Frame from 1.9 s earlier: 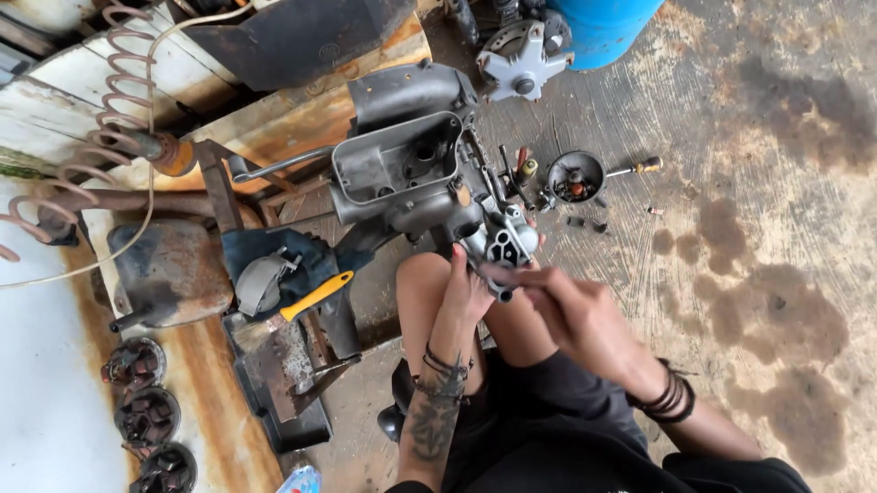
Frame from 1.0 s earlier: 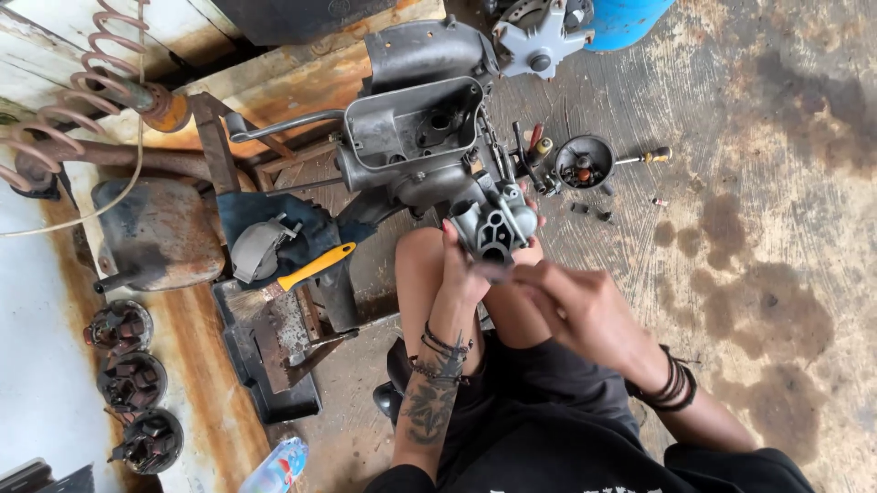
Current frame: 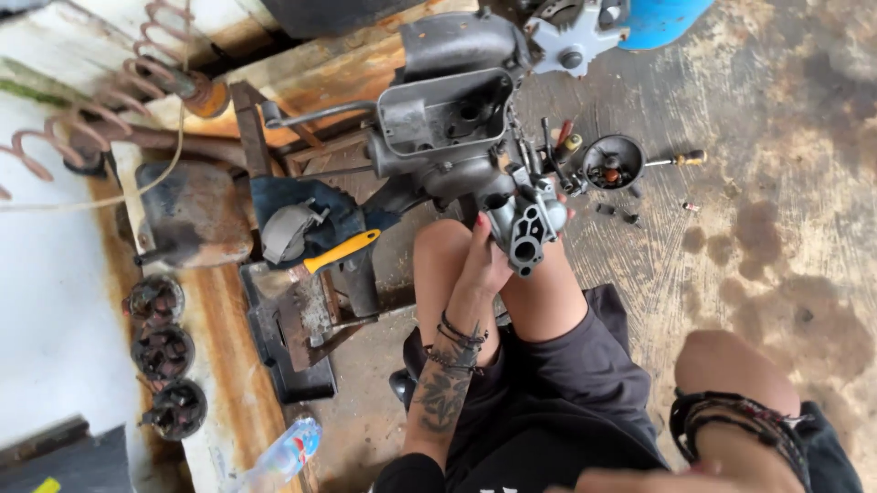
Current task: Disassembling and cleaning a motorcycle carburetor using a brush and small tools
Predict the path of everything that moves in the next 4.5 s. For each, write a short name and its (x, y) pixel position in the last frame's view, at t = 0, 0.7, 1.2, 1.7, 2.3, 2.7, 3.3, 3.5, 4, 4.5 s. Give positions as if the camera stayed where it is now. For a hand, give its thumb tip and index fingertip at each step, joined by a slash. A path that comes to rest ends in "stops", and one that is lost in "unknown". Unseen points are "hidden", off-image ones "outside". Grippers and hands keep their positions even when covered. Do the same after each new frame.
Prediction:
gray metal carburetor body: (526, 229) (521, 230) (531, 229) (524, 231) (526, 225) (530, 226) (528, 235) (527, 228) (530, 223) (506, 223)
red-handled wire brush: hidden (534, 216) (563, 215) (557, 226) (562, 237) (563, 266) (560, 246) (551, 248) (580, 246) (552, 251)
left hand: (475, 190)/(537, 178) (481, 211)/(531, 195) (505, 238)/(524, 189) (480, 214)/(530, 193) (479, 212)/(532, 199) (476, 230)/(541, 185) (493, 210)/(544, 191) (492, 203)/(541, 183) (482, 203)/(526, 175) (440, 219)/(503, 172)
right hand: outside (578, 236)/(539, 208) (578, 243)/(560, 214) (575, 250)/(556, 221) (578, 257)/(560, 228) (570, 271)/(579, 257) (576, 265)/(572, 250) (557, 269)/(550, 258) (585, 267)/(588, 238) (563, 274)/(553, 244)

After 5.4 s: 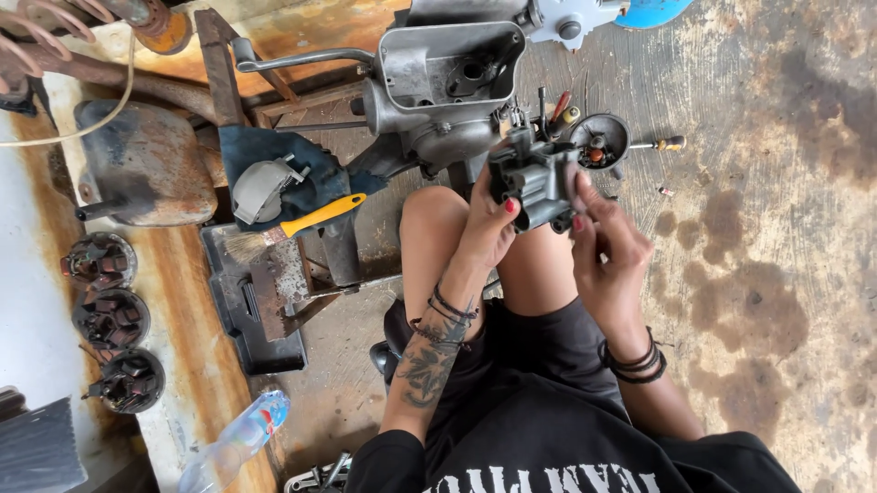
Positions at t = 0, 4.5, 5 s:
gray metal carburetor body: (532, 182) (618, 227) (650, 222)
red-handled wire brush: (575, 192) (579, 291) (593, 291)
right hand: (589, 217)/(587, 179) (669, 257)/(570, 214) (680, 260)/(597, 220)

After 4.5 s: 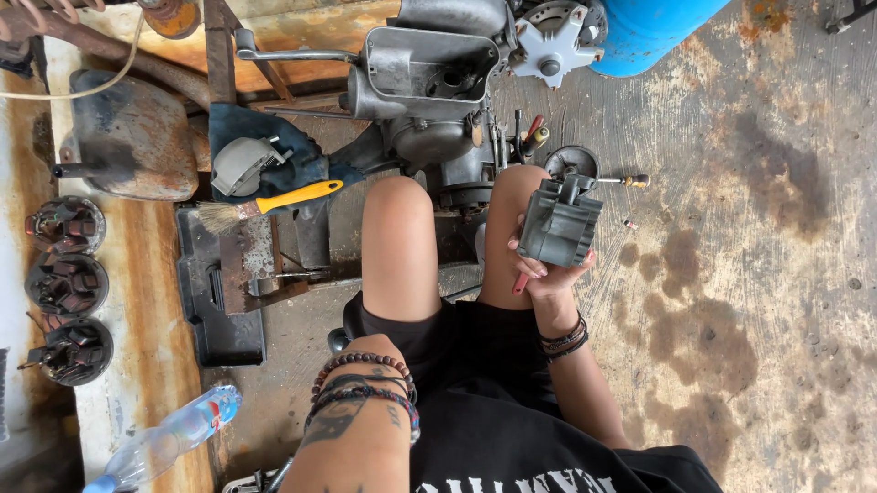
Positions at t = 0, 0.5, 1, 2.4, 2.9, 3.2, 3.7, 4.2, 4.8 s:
gray metal carburetor body: (559, 223) (581, 214) (577, 213) (465, 164) (447, 161) (437, 159) (424, 194) (399, 180) (440, 162)
red-handled wire brush: (522, 281) (531, 276) (526, 274) (491, 194) (515, 185) (497, 191) (499, 153) (492, 183) (482, 133)
right hand: (600, 252)/(520, 211) (604, 249)/(538, 211) (603, 254)/(532, 213) (498, 191)/(503, 188) (501, 171)/(496, 191) (483, 178)/(483, 182) (496, 166)/(503, 170) (494, 197)/(501, 189) (446, 193)/(446, 152)

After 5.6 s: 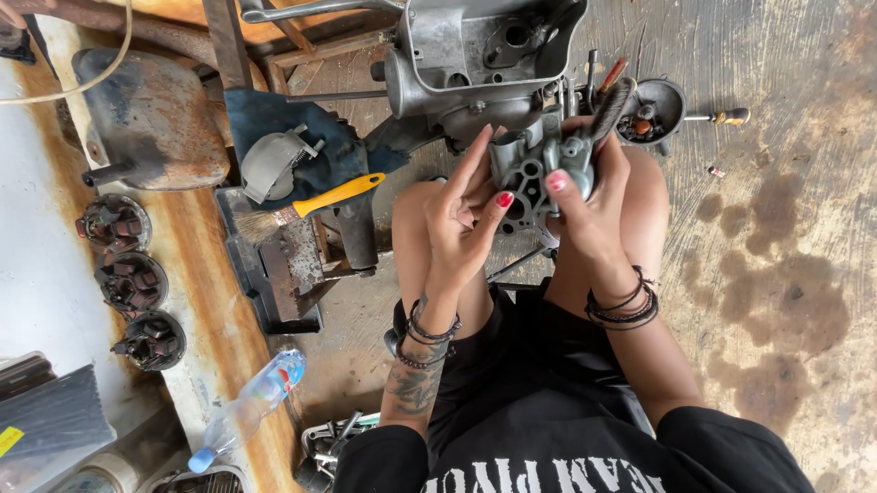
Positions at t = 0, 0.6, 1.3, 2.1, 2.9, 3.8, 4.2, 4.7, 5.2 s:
gray metal carburetor body: (541, 170) (537, 209) (526, 212) (520, 218) (519, 228) (529, 230) (529, 225) (535, 231) (536, 231)
red-handled wire brush: (606, 118) (589, 127) (558, 215) (584, 198) (572, 229) (670, 207) (678, 196) (658, 206) (629, 218)
left hand: (508, 192)/(484, 133) (570, 242)/(500, 151) (531, 244)/(497, 167) (546, 237)/(489, 171) (542, 248)/(500, 188) (549, 279)/(513, 169) (550, 268)/(513, 169) (541, 244)/(521, 174) (550, 248)/(513, 173)
right hand: (539, 184)/(559, 126) (624, 200)/(549, 138) (575, 237)/(561, 226) (600, 217)/(609, 184) (605, 254)/(582, 226) (612, 228)/(603, 246) (611, 230)/(609, 238) (602, 230)/(592, 225) (590, 215)/(578, 222)

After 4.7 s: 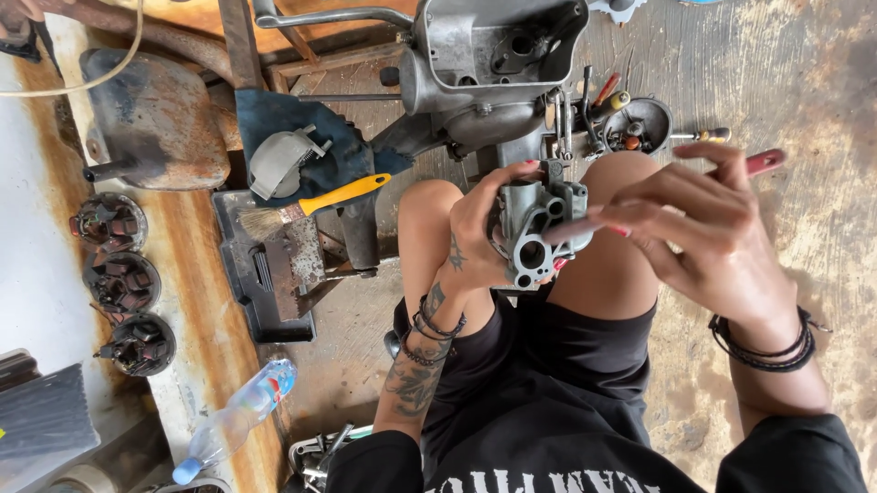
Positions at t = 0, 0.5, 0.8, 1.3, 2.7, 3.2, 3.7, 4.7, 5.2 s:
gray metal carburetor body: (541, 225) (543, 223) (542, 222) (553, 226) (557, 228) stops
red-handled wire brush: (658, 199) (632, 209) (634, 213) (653, 197) (662, 186) (647, 195) (665, 170) (673, 192) (705, 162)
left hand: (547, 237)/(528, 170) (557, 239)/(521, 169) (576, 230)/(521, 164) (558, 252)/(546, 164) (570, 260)/(560, 190) (571, 239)/(566, 189) (573, 246)/(571, 187) (575, 253)/(566, 172) (566, 218)/(556, 175)
right hand: (605, 224)/(596, 217) (594, 208)/(584, 213) (598, 221)/(592, 220) (611, 185)/(609, 212) (611, 212)/(600, 227) (603, 224)/(565, 242) (605, 222)/(575, 245) (581, 210)/(579, 218) (596, 184)/(597, 200)

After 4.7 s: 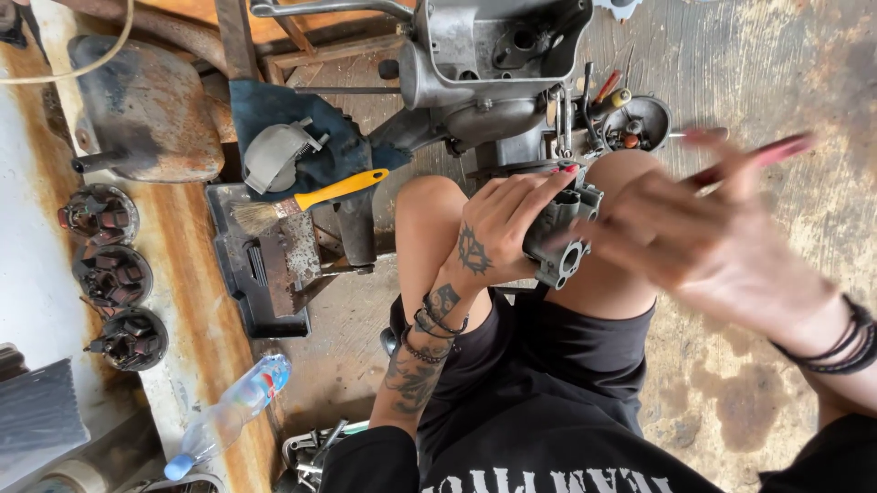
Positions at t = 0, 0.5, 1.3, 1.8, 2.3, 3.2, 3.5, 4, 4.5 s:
gray metal carburetor body: (563, 230) (561, 227) (554, 209) (546, 198) (536, 193) (542, 191) (539, 190) (537, 186) (537, 222)
red-handled wire brush: (677, 189) (711, 159) (645, 219) (664, 231) (724, 223) (698, 186) (648, 220) (670, 227) (644, 231)
left hand: (576, 250)/(568, 167) (568, 215)/(558, 170) (577, 250)/(558, 158) (583, 240)/(539, 148) (567, 214)/(513, 144) (555, 225)/(523, 131) (562, 224)/(529, 140) (575, 228)/(511, 136) (557, 260)/(509, 168)
right hand: (583, 207)/(581, 214) (599, 180)/(600, 196) (605, 224)/(582, 250) (600, 230)/(580, 242) (662, 218)/(667, 224) (683, 177)/(684, 182) (589, 222)/(593, 222) (603, 219)/(581, 225) (587, 253)/(586, 245)

